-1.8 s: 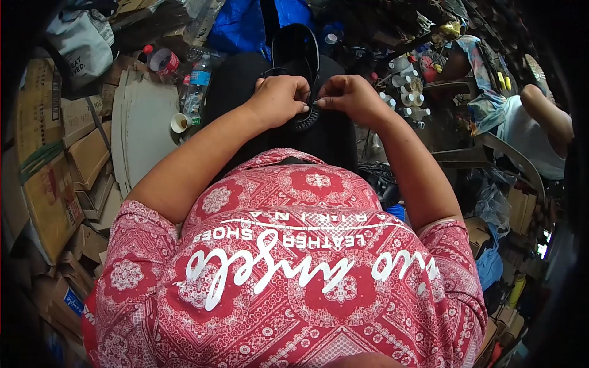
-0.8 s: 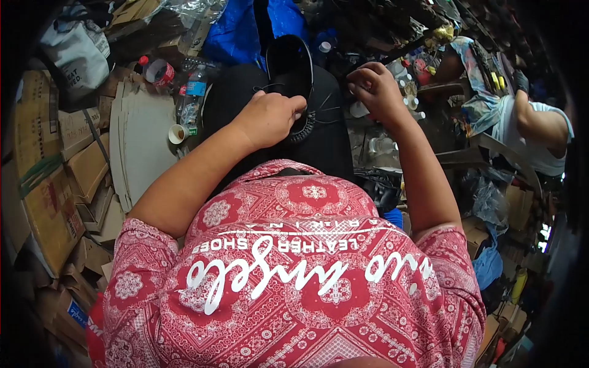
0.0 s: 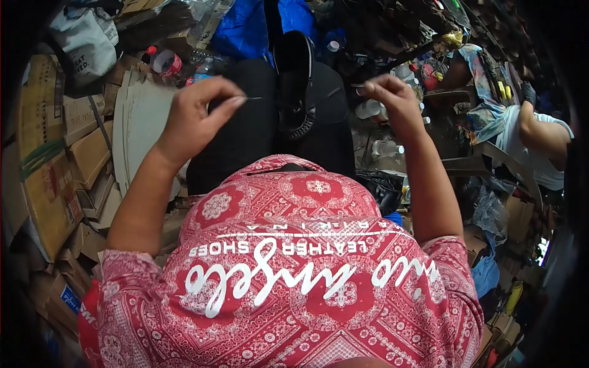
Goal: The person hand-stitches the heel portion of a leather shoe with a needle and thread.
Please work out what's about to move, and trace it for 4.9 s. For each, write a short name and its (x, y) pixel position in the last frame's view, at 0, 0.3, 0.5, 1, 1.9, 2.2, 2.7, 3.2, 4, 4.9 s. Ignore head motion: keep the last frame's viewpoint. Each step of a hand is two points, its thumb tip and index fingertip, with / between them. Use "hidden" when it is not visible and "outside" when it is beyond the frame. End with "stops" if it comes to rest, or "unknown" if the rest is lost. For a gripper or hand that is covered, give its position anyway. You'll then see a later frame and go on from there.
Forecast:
needle with black thread: (355, 86) (319, 122) (339, 115) (324, 104) (316, 110) (312, 103) (310, 108) (332, 113) (334, 120) (339, 119)
left hand: (235, 106)/(237, 104) (272, 125)/(268, 132) (176, 115)/(175, 110) (309, 106)/(319, 79) (300, 111)/(316, 104) (300, 108)/(313, 98) (302, 98)/(309, 80) (256, 52)/(263, 80) (200, 109)/(195, 70) outside
right hand: (369, 84)/(368, 90) (333, 114)/(333, 121) (397, 135)/(394, 128) (335, 105)/(331, 99) (328, 121)/(323, 116) (329, 117)/(319, 114) (320, 115)/(316, 107) (349, 115)/(348, 118) (346, 128)/(354, 140) (360, 123)/(351, 124)

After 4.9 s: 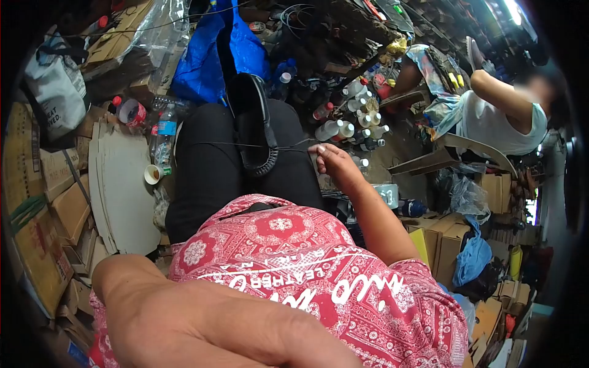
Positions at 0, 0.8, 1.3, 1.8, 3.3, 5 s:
needle with black thread: (299, 149) (251, 147) (268, 152) (287, 159) (278, 146) (271, 147)
left hand: outside outside (267, 135)/(263, 109) (275, 139)/(273, 108) (267, 138)/(276, 131) unknown
right hand: (318, 149)/(311, 152) (260, 128)/(273, 124) (271, 144)/(281, 144) (294, 165)/(310, 164) (300, 151)/(287, 145) (293, 158)/(280, 150)

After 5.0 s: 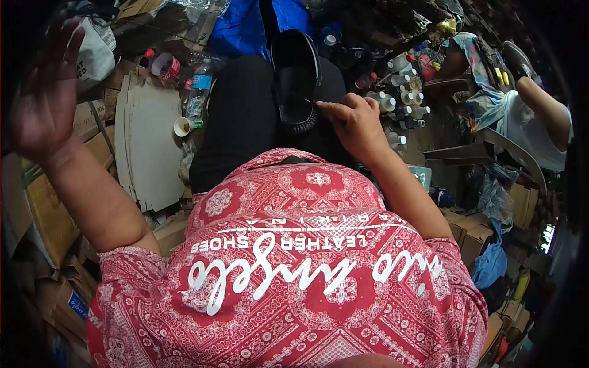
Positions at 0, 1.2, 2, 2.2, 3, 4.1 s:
needle with black thread: (311, 102) (310, 103) (311, 101) (314, 102) (332, 101) (328, 80)
right hand: (333, 116)/(321, 106) (336, 107)/(322, 102) (326, 109)/(319, 98) (322, 107)/(321, 101) (348, 103)/(352, 100) (361, 57)/(353, 61)

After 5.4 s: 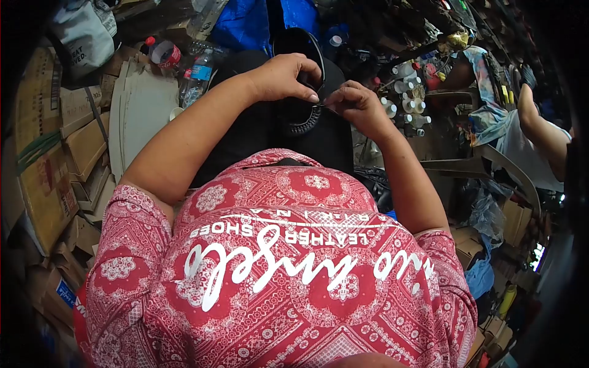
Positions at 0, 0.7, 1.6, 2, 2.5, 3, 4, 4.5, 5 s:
needle with black thread: (321, 105) (311, 105) (338, 106) (323, 104) (324, 104) (331, 112) (320, 102) stops
left hand: (312, 99)/(314, 82) (295, 106)/(317, 95) (258, 81)/(258, 75) (238, 40)/(234, 63) (253, 73)/(255, 44) (319, 93)/(314, 62) (309, 96)/(316, 90) stops
right hand: (333, 111)/(327, 104) (335, 112)/(323, 110) (377, 99)/(368, 97) (351, 123)/(361, 128) (357, 90)/(355, 86) (342, 126)/(349, 128) (338, 108)/(331, 102) (336, 106)/(328, 99) (327, 107)/(324, 100)

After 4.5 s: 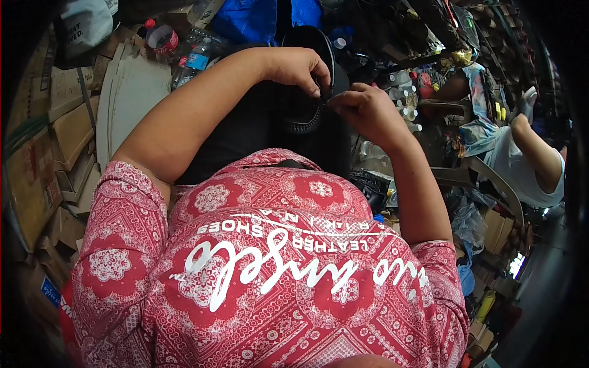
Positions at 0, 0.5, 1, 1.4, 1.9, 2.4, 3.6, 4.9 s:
left hand: (314, 98)/(322, 94) (311, 99)/(321, 92) (267, 96)/(294, 87) (292, 101)/(300, 96) (293, 103)/(302, 101) (302, 102)/(310, 98) (301, 104)/(302, 100) (282, 108)/(290, 107)
right hand: (341, 110)/(333, 103) (331, 110)/(328, 103) (339, 124)/(327, 107) (342, 118)/(329, 105) (342, 110)/(329, 105) (340, 114)/(327, 104) (338, 117)/(341, 114) (340, 107)/(335, 103)

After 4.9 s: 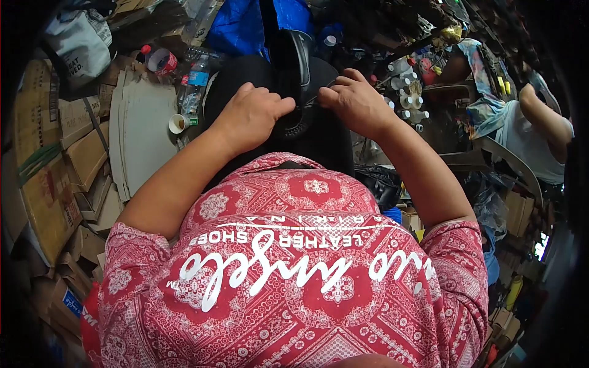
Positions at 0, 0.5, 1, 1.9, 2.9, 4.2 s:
needle with black thread: (311, 101) (337, 69) (332, 105) (317, 103) (309, 102) (334, 100)
left hand: (274, 112)/(282, 110) (237, 96)/(242, 97) (172, 88)/(174, 86) (308, 101)/(313, 93) (292, 98)/(298, 77) (230, 47)/(234, 48)
right hand: (332, 103)/(327, 100) (359, 64)/(350, 68) (385, 127)/(381, 118) (327, 111)/(323, 105) (320, 106)/(322, 107) (390, 93)/(375, 85)

